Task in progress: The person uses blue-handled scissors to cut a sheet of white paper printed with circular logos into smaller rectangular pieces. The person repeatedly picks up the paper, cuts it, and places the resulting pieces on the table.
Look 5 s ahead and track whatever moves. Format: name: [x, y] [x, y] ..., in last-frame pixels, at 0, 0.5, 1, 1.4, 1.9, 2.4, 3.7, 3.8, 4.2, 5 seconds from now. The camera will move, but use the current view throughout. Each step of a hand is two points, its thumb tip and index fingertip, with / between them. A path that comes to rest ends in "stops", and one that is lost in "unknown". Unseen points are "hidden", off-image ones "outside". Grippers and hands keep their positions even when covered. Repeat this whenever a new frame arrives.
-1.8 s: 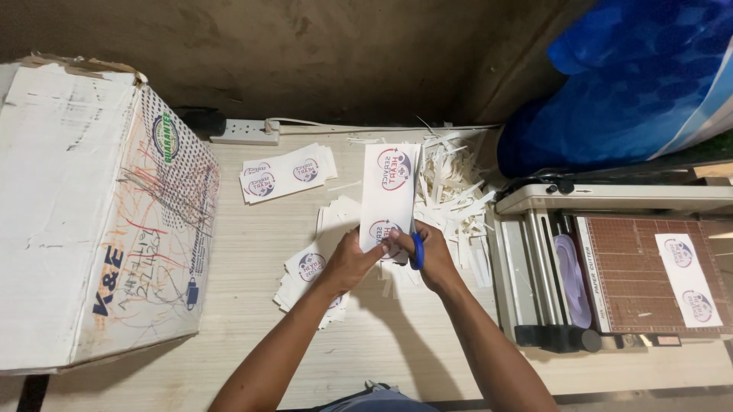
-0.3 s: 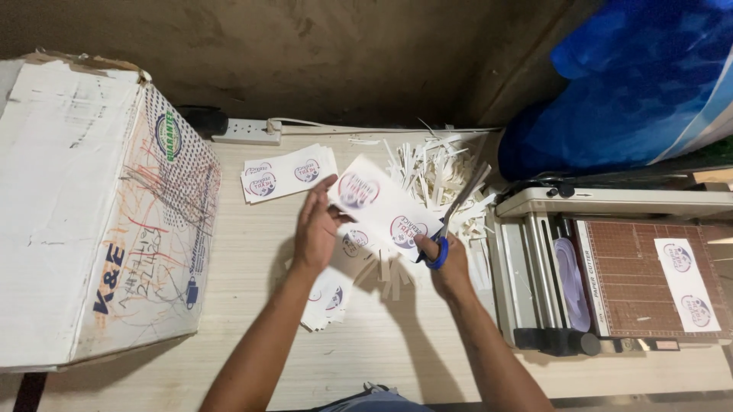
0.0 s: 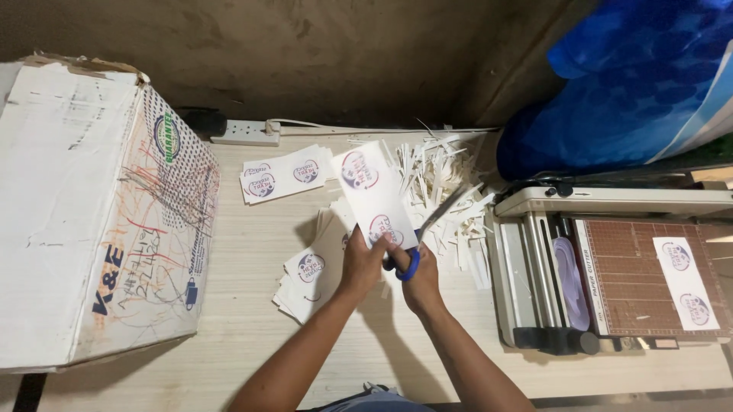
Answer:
blue-handled scissors: [419, 238] [386, 265] [387, 259] [388, 258] [391, 251] [394, 245] [412, 244] [410, 245] [411, 246] [412, 260]
white paper sheet with two logos: [373, 200] [356, 164] [360, 164] [360, 164] [366, 170] [370, 175] [388, 205] [388, 207] [390, 213] [368, 259]
left hand: [390, 233]/[382, 221] [360, 202]/[356, 192] [364, 204]/[358, 189] [365, 203]/[361, 188] [370, 210]/[370, 198] [375, 215]/[372, 203] [386, 245]/[387, 237] [386, 246]/[388, 237] [389, 252]/[393, 242] [352, 248]/[355, 246]
right hand: [390, 244]/[389, 245] [371, 289]/[376, 290] [372, 279]/[378, 282] [373, 275]/[379, 284] [374, 269]/[379, 274] [376, 262]/[382, 272] [387, 248]/[389, 253] [387, 247]/[389, 255] [391, 247]/[390, 249] [397, 284]/[405, 284]

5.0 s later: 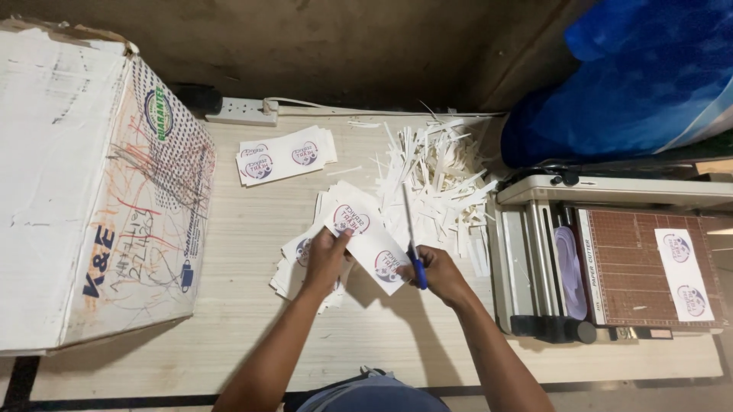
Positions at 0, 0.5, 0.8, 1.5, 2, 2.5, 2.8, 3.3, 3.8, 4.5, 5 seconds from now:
blue-handled scissors: [412, 245] [409, 236] [421, 222] [414, 227] [412, 229] [411, 229] [411, 230] [430, 227] [406, 220] [405, 220] [381, 239]
white paper sheet with two logos: [369, 244] [363, 247] [330, 222] [272, 155] stops
white paper sheet with two logos: [314, 241] [314, 241] [314, 241] [314, 241] [314, 241] [299, 217] [304, 213] [313, 187] [327, 192] [263, 186] [264, 174]
left hand: [351, 232]/[354, 230] [340, 241]/[337, 231] [305, 228]/[311, 227] [254, 170]/[256, 169] [320, 247]/[304, 224] [315, 240]/[308, 237] [331, 242]/[327, 245] [332, 226]/[332, 221] [345, 229]/[341, 223] [354, 210]/[353, 203] [356, 191]/[357, 181]
right hand: [397, 268]/[405, 269] [400, 262]/[411, 264] [407, 236]/[409, 239] [403, 240]/[405, 243] [398, 245]/[410, 253] [407, 251]/[412, 252] [402, 250]/[411, 254] [414, 236]/[413, 242] [380, 240]/[387, 238] [383, 240]/[390, 241] [361, 260]/[366, 259]

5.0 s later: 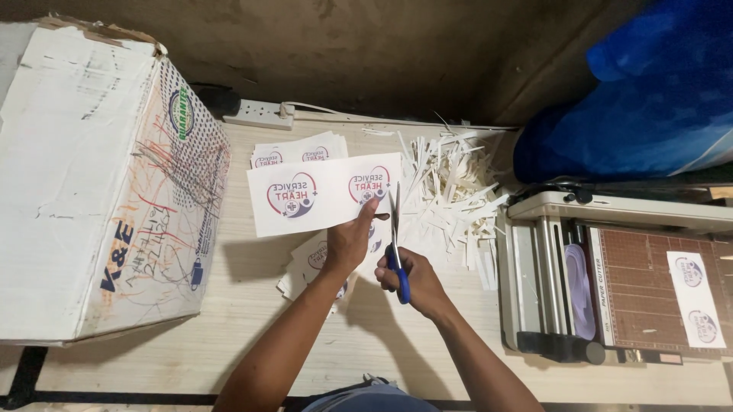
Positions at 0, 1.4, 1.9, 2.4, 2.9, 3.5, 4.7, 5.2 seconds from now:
blue-handled scissors: [396, 250] [427, 248] [456, 232] [458, 208] [453, 220] [398, 263] [424, 278] [428, 291]
white paper sheet with two logos: [328, 193] [368, 196] [388, 217] [389, 267] [373, 218] [336, 195] [365, 231] [369, 243]
left hand: [376, 201]/[376, 191] [413, 214]/[413, 203] [403, 234]/[401, 221] [389, 256]/[390, 245] [410, 252]/[405, 223] [378, 203]/[380, 195] [410, 248]/[407, 236] [415, 262]/[412, 246]
right hand: [376, 270]/[381, 268] [406, 254]/[413, 265] [424, 245]/[427, 243] [431, 223]/[433, 219] [422, 232]/[425, 234] [378, 282]/[383, 281] [401, 291]/[407, 296] [405, 301]/[413, 312]

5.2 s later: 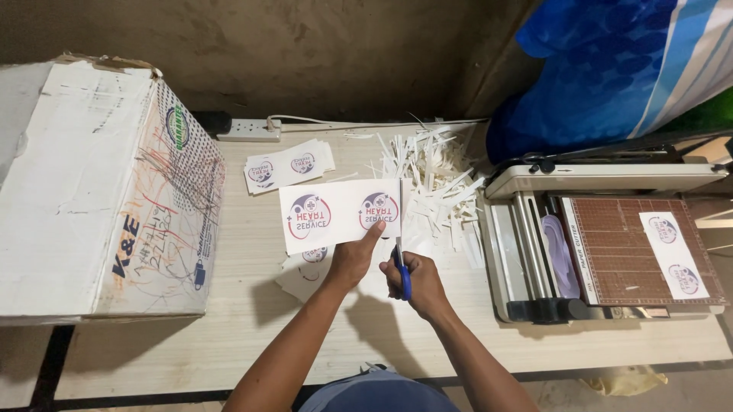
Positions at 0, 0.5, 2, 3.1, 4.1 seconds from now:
blue-handled scissors: [401, 252] [424, 239] [398, 256] [404, 234] [415, 222]
white paper sheet with two logos: [344, 214] [373, 214] [367, 160] [376, 172] [387, 183]
left hand: [382, 222]/[381, 211] [380, 255]/[386, 243] [373, 204]/[372, 195] [379, 215]/[379, 206] [390, 229]/[389, 221]
right hand: [380, 262]/[389, 273] [399, 254]/[405, 253] [381, 273]/[390, 281] [382, 245]/[387, 252] [392, 221]/[392, 225]

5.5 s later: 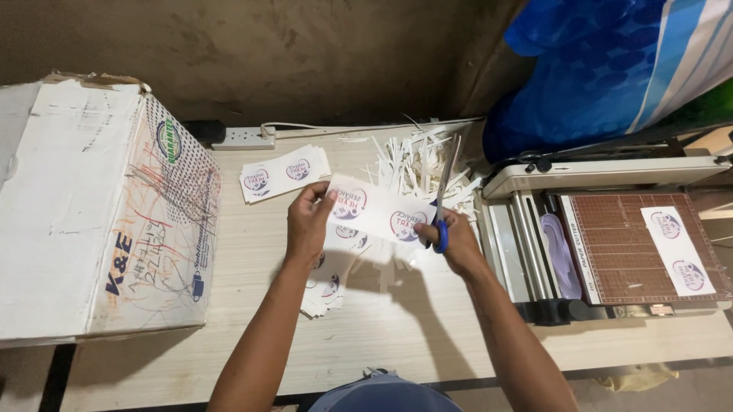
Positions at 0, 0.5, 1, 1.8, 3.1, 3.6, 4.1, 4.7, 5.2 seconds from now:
blue-handled scissors: [441, 211] [399, 235] [388, 251] [388, 249] [400, 247] [404, 239] [406, 229] [416, 234] [388, 249]
white paper sheet with two logos: [378, 213] [346, 175] [349, 159] [352, 169] [373, 195] [377, 206] [375, 213] [363, 264] [297, 206]
left hand: [340, 199]/[340, 195] [367, 207]/[364, 206] [362, 197]/[363, 192] [367, 206]/[367, 200] [380, 234]/[380, 224] [387, 246]/[386, 239] [384, 247]/[385, 235] [328, 262]/[332, 263] [270, 225]/[276, 221]
right hand: [413, 229]/[420, 227] [379, 249]/[381, 255] [373, 271]/[380, 274] [372, 268]/[380, 273] [378, 251]/[382, 262] [382, 242]/[386, 252] [389, 238]/[389, 245] [400, 252]/[406, 256] [376, 265]/[388, 267]

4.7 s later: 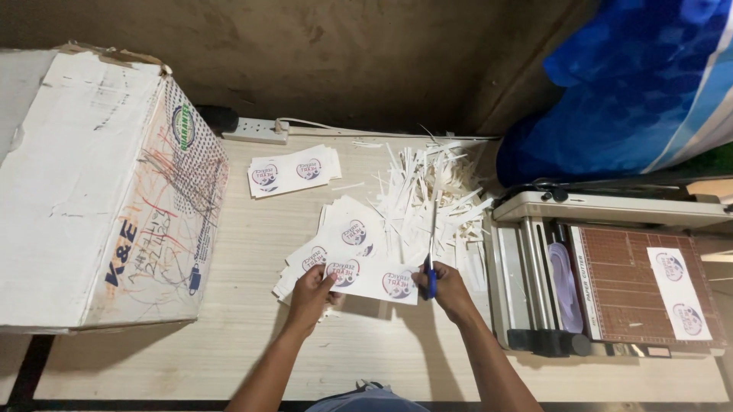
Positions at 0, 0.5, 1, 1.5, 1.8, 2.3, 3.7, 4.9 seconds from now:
blue-handled scissors: [431, 256] [398, 266] [393, 264] [393, 265] [393, 266] [401, 260] [387, 276] [409, 267]
white paper sheet with two logos: [371, 279] [310, 210] [286, 179] stops
white paper sheet with two logos: [337, 245] [337, 245] [337, 245] [337, 245] [328, 251] [355, 228] [326, 220] [356, 227]
left hand: [337, 275]/[340, 276] [280, 228]/[285, 225] [261, 185]/[265, 187] [311, 261]/[294, 240] [306, 264]/[296, 249] [339, 255]/[335, 253] [363, 224]/[359, 215] [391, 241]/[390, 235]
right hand: [412, 274]/[417, 278] [384, 281]/[394, 285] [381, 278]/[392, 284] [380, 280]/[394, 288] [385, 284]/[396, 287] [384, 270]/[383, 277] [369, 294]/[376, 293] [390, 277]/[397, 289]

